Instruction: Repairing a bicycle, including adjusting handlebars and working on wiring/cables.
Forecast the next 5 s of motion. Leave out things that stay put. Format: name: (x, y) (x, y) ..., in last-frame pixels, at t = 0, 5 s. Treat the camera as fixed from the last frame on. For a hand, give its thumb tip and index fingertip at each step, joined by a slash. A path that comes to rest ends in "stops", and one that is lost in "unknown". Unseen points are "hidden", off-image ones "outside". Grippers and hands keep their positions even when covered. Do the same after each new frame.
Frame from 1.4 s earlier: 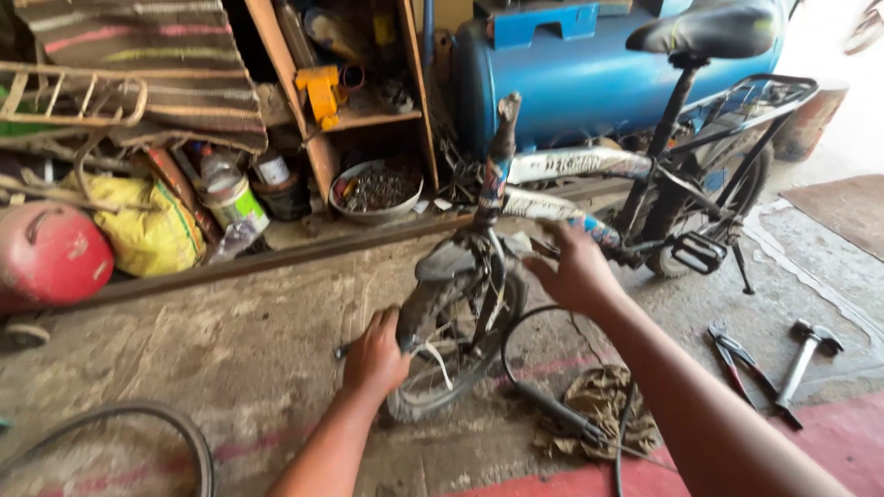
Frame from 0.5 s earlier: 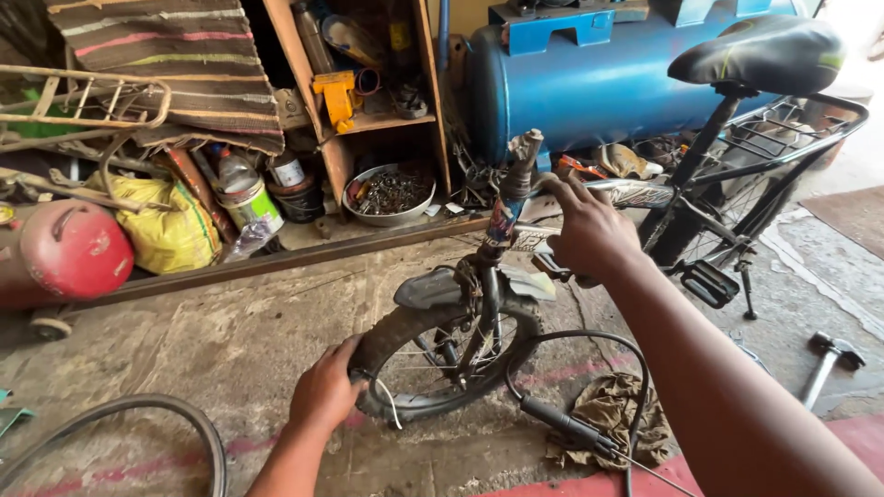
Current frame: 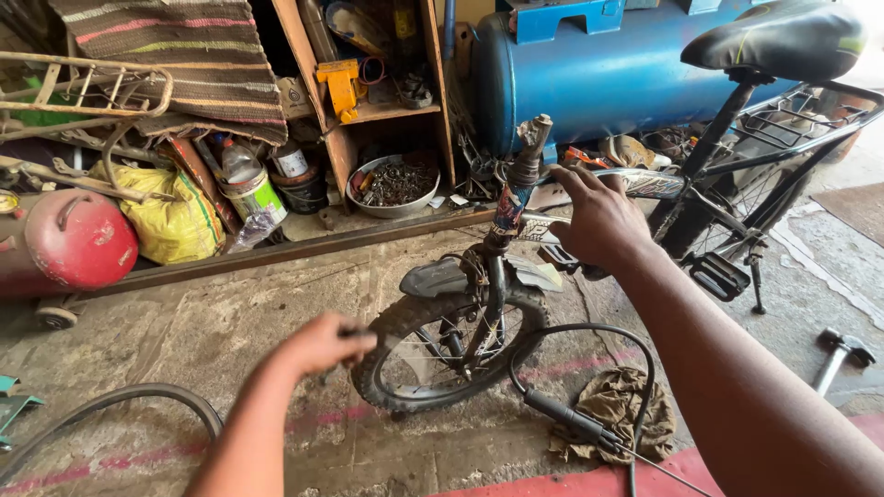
small white and black bicycle: (608, 235) (860, 300)
left hand: (374, 344)/(368, 348) (686, 269)/(660, 273)
right hand: (551, 230)/(555, 165) outside

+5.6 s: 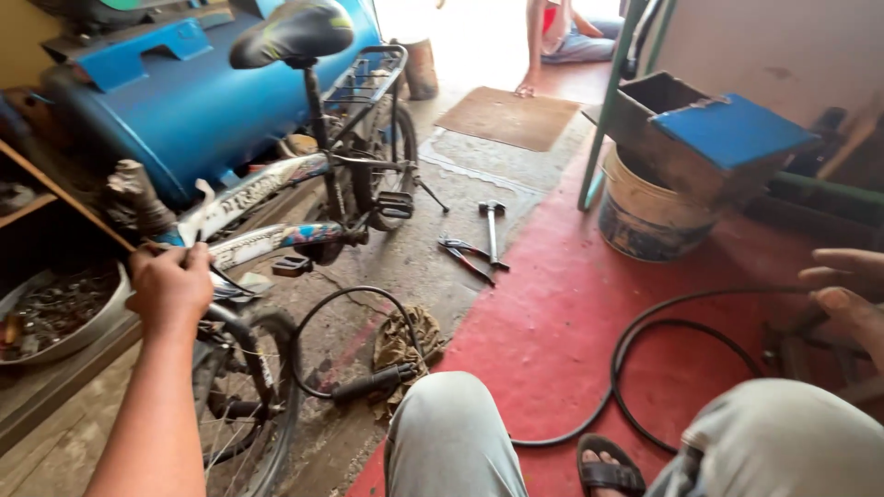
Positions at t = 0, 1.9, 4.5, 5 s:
dark glasses with white arm: (193, 248) hidden hidden outside
right hand: (831, 289)/(824, 264) outside unknown

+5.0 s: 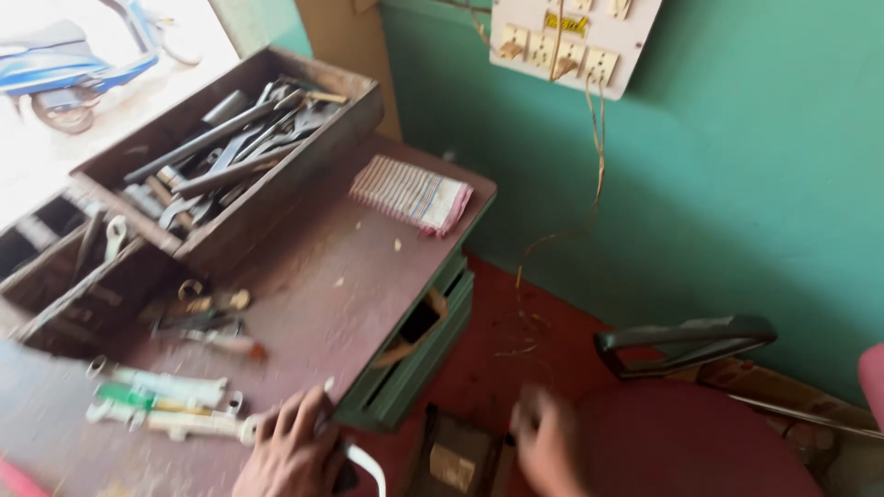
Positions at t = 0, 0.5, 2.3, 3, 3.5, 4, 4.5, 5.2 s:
dark glasses with white arm: (343, 463) outside outside hidden hidden hidden hidden hidden
left hand: (342, 444)/(338, 418) outside unknown
right hand: (525, 385)/(535, 363) outside outside unknown

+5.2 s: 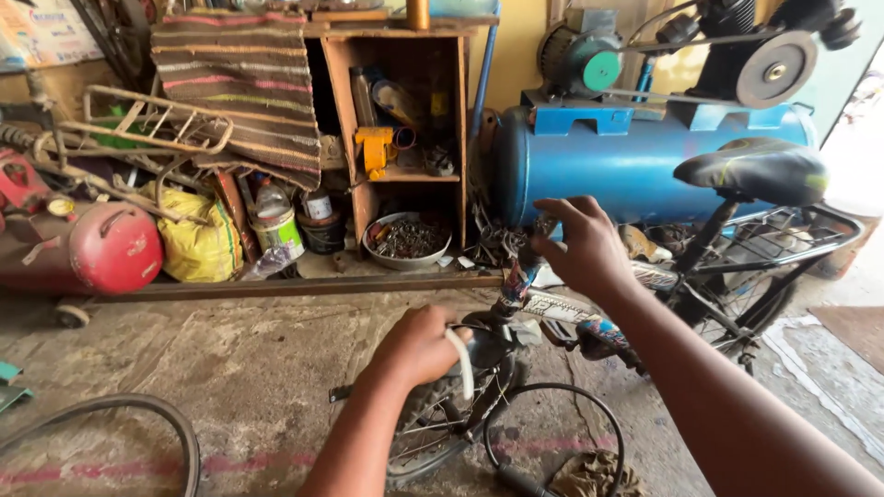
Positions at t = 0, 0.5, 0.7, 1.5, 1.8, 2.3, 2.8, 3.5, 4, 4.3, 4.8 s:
dark glasses with white arm: (459, 338) (503, 304) (553, 279) (610, 390) (638, 453) (673, 465) stops
red and black handled pliers: (715, 474) (715, 474) (715, 474) (715, 474) (715, 474) (715, 474) (728, 496) (756, 479) (759, 312) (630, 276) (589, 278)
left hand: (471, 337)/(458, 325) (493, 308)/(487, 302) (507, 319)/(500, 295) (487, 261)/(477, 233) (480, 260)/(468, 238) (474, 256)/(466, 235) (475, 257)/(456, 230) (504, 264)/(487, 222) (508, 304)/(490, 269) (529, 233)/(512, 208) (527, 206)/(536, 215)
right hand: (532, 241)/(538, 200) (518, 312)/(515, 284) (575, 286)/(573, 266) (626, 385)/(627, 374) (656, 460)/(671, 453) (678, 421)/(694, 430) (697, 486)/(709, 469) (827, 450)/(828, 425) (761, 365)/(759, 328) (632, 335)/(628, 317) (616, 321)/(610, 287)

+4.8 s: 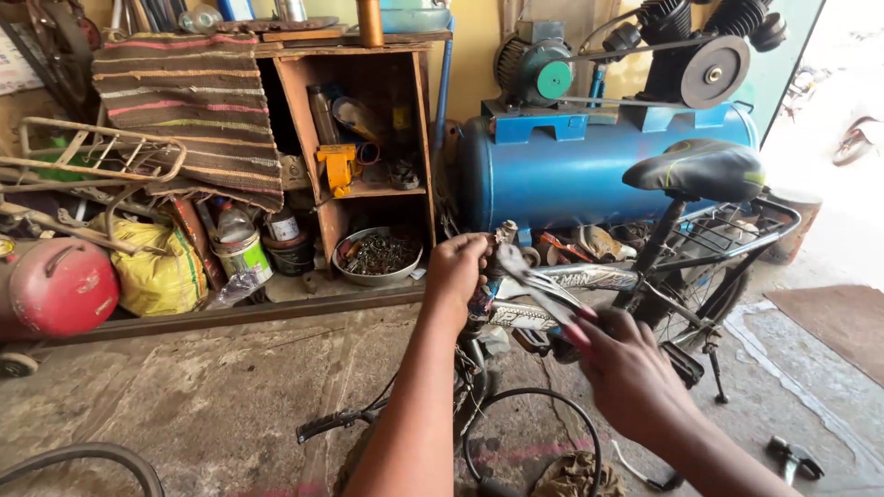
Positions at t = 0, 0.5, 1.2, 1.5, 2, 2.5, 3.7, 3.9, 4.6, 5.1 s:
red and black handled pliers: (552, 304) (535, 322) (531, 323) (530, 321) (536, 322) (526, 329) (522, 328) (523, 327) (503, 333) (497, 336)
left hand: (484, 241)/(494, 249) (484, 248)/(491, 250) (474, 250)/(481, 246) (478, 252)/(482, 242) (479, 255)/(481, 244) (482, 259)/(484, 245) (479, 263)/(482, 249) (478, 266)/(481, 253) (473, 263)/(477, 250) (470, 267)/(471, 253)
right hand: (579, 351)/(571, 316) (553, 352)/(571, 302) (558, 330)/(522, 331) (557, 334)/(524, 324) (557, 326)/(526, 318) (532, 353)/(520, 336) (525, 356)/(512, 343) (521, 355)/(505, 342) (499, 361)/(497, 333) (496, 367)/(477, 362)

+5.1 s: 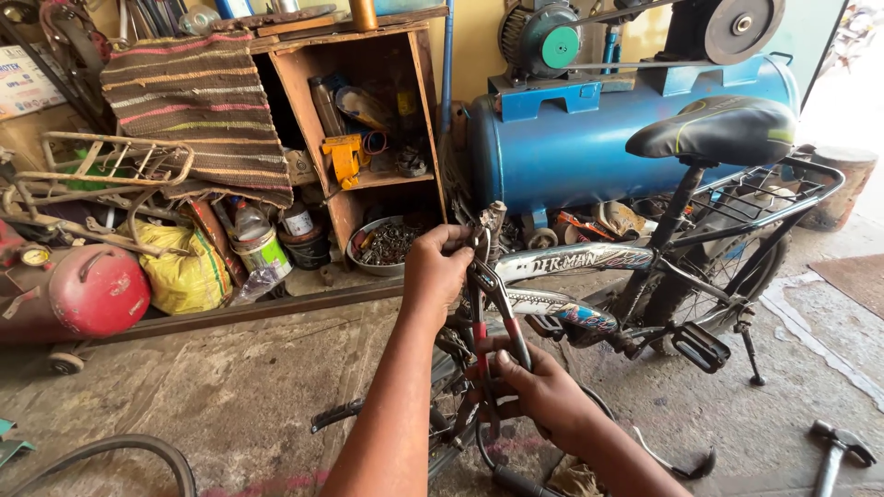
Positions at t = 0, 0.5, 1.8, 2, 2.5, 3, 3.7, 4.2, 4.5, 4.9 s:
red and black handled pliers: (493, 320) (487, 320) (562, 330) (667, 397) hidden hidden outside hidden hidden hidden
black handlebar with brake levers: (338, 414) (338, 414) (338, 414) (338, 414) (338, 414) (337, 414) (187, 307) outside (203, 141) (308, 196)
small bent metal wire piece: (474, 237) (471, 235) (418, 249) hidden hidden hidden hidden hidden hidden hidden
left hand: (471, 248)/(473, 233) (468, 247)/(472, 232) (420, 261)/(420, 261) (384, 318)/(380, 321) (329, 431)/(305, 418) (330, 422)/(349, 433) (142, 241)/(151, 246) outside/(15, 181) (50, 244)/(82, 221) (196, 182)/(237, 189)
right hand: (499, 353)/(480, 348) (492, 353)/(473, 342) (569, 358)/(560, 347) (642, 407)/(661, 405) unknown

